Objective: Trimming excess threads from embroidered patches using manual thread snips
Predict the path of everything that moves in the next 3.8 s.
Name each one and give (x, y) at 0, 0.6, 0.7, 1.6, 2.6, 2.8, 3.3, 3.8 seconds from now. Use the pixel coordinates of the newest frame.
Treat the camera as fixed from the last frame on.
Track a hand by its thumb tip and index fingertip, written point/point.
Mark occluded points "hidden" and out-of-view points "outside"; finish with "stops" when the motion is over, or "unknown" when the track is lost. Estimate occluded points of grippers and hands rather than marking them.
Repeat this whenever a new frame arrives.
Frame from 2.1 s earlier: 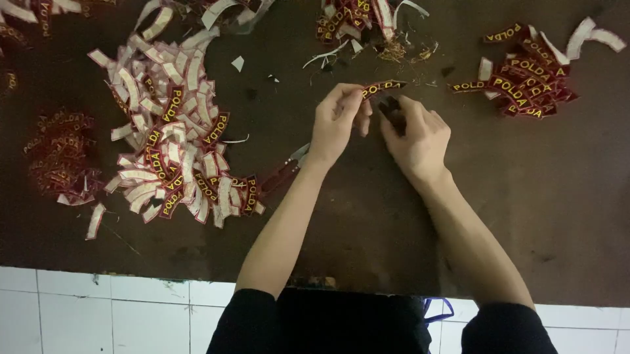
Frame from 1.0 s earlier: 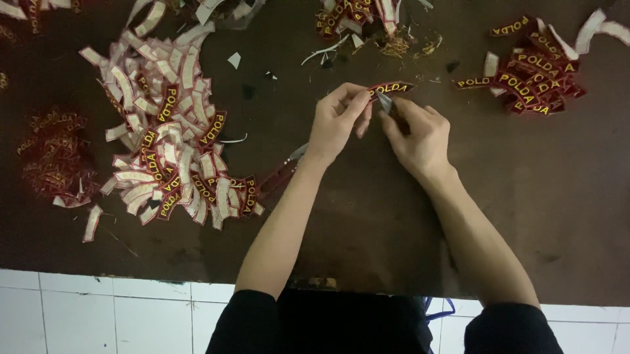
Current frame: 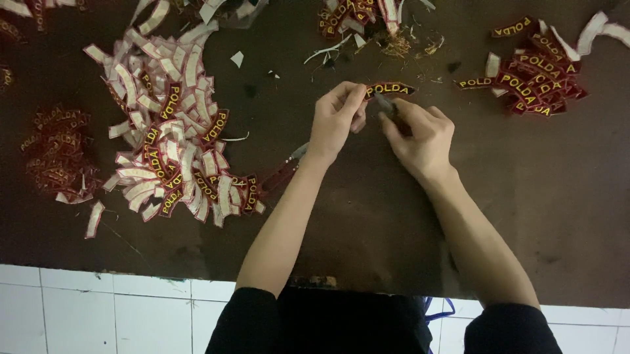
left hand: (363, 89)/(369, 104) (366, 90)/(373, 100) (367, 89)/(374, 100) (369, 93)/(375, 92) (367, 92)/(375, 95) (372, 95)/(378, 96) (365, 92)/(374, 96) (369, 92)/(372, 94)

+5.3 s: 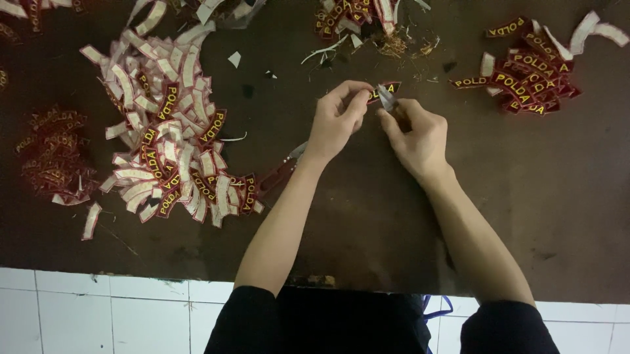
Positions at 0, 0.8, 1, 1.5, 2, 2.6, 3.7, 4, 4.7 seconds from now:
maroon POLDA embroidered patch: (378, 92) (377, 92) (375, 88) (374, 88) (374, 86) (376, 91) (376, 97) (380, 102) (382, 110)
dark-handled metal thread snips: (396, 109) (394, 111) (394, 110) (394, 112) (392, 112) (390, 113) (416, 110) stops
left hand: (366, 95)/(375, 95) (364, 90)/(372, 96) (362, 88)/(368, 96) (366, 90)/(369, 98) (367, 90)/(371, 95) (364, 93)/(372, 94) (378, 99)/(387, 91) (381, 101)/(390, 94) (387, 110)/(392, 106)
right hand: (382, 113)/(394, 110) (380, 115)/(393, 112) (379, 115)/(392, 110) (380, 114)/(395, 111) (379, 115)/(390, 115) (380, 115)/(390, 112) (395, 107)/(400, 97) (394, 106)/(397, 100) (398, 110)/(402, 113)

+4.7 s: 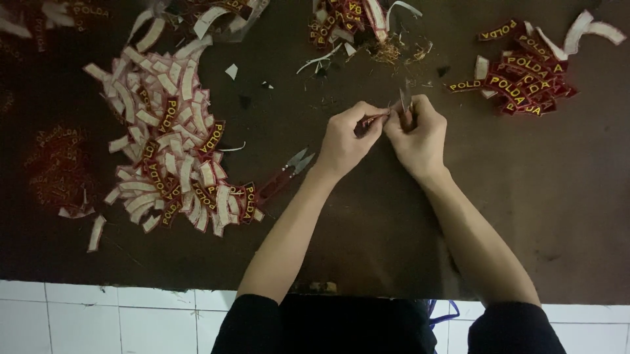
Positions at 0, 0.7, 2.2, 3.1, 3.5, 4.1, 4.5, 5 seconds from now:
maroon POLDA embroidered patch: (377, 116) (369, 96) (374, 114) (362, 96) (362, 99) (360, 97) (361, 100) (371, 102)
dark-handled metal thread snips: (408, 111) (392, 112) (407, 118) (391, 110) (390, 111) (389, 114) (386, 117) (404, 111)
left hand: (382, 116)/(387, 112) (359, 97)/(367, 95) (379, 115)/(385, 109) (360, 100)/(362, 95) (364, 102)/(370, 99) (361, 100)/(365, 95) (359, 98)/(366, 97) (369, 106)/(374, 100)
right hand: (394, 115)/(397, 119) (379, 116)/(394, 105) (396, 116)/(399, 119) (380, 116)/(395, 108) (377, 118)/(393, 108) (377, 117)/(387, 110) (375, 120)/(384, 111) (389, 116)/(401, 100)

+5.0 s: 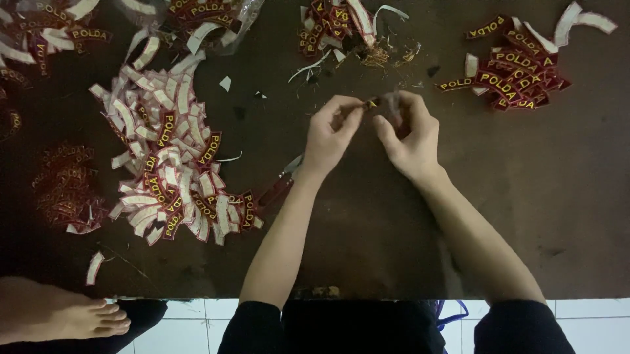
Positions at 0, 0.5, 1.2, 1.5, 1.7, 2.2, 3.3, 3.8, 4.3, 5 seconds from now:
maroon POLDA embroidered patch: (361, 107) (396, 95) (367, 107) (386, 99) (401, 92) (376, 101) (381, 108) (369, 98) (368, 97) (352, 90)
dark-handled metal thread snips: (395, 114) (431, 93) (397, 112) (426, 103) (437, 90) (431, 99) (392, 123) (396, 116) (381, 121) (415, 106)
left hand: (360, 111)/(364, 105) (372, 115)/(372, 121) (364, 113)/(362, 107) (369, 114)/(368, 118) (352, 102)/(365, 110) (359, 106)/(366, 108) (374, 117)/(380, 113) (353, 107)/(362, 105) (351, 104)/(360, 103) (339, 100)/(347, 96)
right hand: (380, 120)/(391, 104) (412, 92)/(406, 97) (387, 111)/(386, 109) (408, 94)/(413, 116) (416, 88)/(413, 112) (413, 99)/(416, 89) (381, 120)/(392, 119) (387, 118)/(394, 113) (370, 125)/(383, 117) (399, 107)/(400, 108)

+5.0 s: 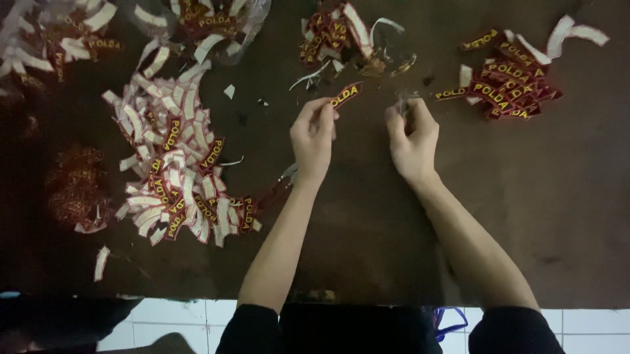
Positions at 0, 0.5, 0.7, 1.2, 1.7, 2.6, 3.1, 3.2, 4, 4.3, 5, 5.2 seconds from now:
maroon POLDA embroidered patch: (343, 97) (545, 93) hidden hidden hidden hidden hidden hidden hidden hidden hidden hidden
maroon POLDA embroidered patch: hidden hidden hidden hidden (271, 134) (366, 103) (357, 116) (363, 115) (359, 96) (365, 95) stops
dark-handled metal thread snips: (406, 113) (407, 115) (414, 111) (413, 109) (406, 110) (407, 108) (391, 125) (409, 117) (395, 118) (377, 115) stops
left hand: (331, 107)/(338, 104) (540, 87)/(536, 89) (544, 85)/(570, 63) (256, 143)/(244, 131) (269, 129)/(262, 124) (367, 103)/(380, 90) (351, 114)/(348, 112) (357, 119)/(354, 116) (342, 103)/(348, 97) (343, 103)/(352, 96) (348, 104)/(354, 105) (348, 104)/(355, 107)
right hand: (390, 113)/(392, 115) (395, 103)/(397, 122) (404, 100)/(395, 107) (400, 103)/(392, 106) (393, 109)/(388, 108) (388, 110)/(375, 124) (360, 131)/(366, 120) (372, 119)/(374, 116) (382, 116)/(391, 108) (363, 121)/(380, 107) (365, 119)/(379, 109) (369, 120)/(375, 116)

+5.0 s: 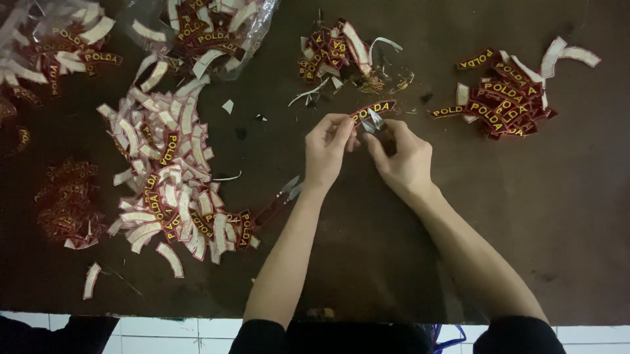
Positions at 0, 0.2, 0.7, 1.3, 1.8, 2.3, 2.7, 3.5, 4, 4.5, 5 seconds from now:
maroon POLDA embroidered patch: (371, 110) (369, 112) (368, 109) (369, 109) (368, 113) (369, 114) (369, 114) (369, 120) (378, 128) (368, 118) (371, 115)
dark-handled metal thread snips: (380, 131) (380, 133) (374, 135) (377, 133) (376, 136) (377, 137) (374, 136) (394, 137) (400, 134) (386, 134) (380, 132)
left hand: (352, 121)/(357, 121) (351, 121)/(358, 123) (347, 119)/(355, 127) (351, 121)/(355, 119) (350, 121)/(354, 116) (351, 123)/(356, 121) (351, 123)/(356, 124) (354, 124)/(361, 119) (371, 134)/(376, 128) (353, 123)/(358, 118) (351, 122)/(357, 117)
right hand: (368, 135)/(382, 125) (371, 136)/(377, 132) (363, 139)/(373, 132) (366, 137)/(378, 132) (366, 138)/(378, 133) (365, 137)/(379, 133) (366, 139)/(377, 132) (374, 138)/(385, 125) (385, 131)/(385, 129) (372, 135)/(384, 125) (366, 135)/(375, 130)

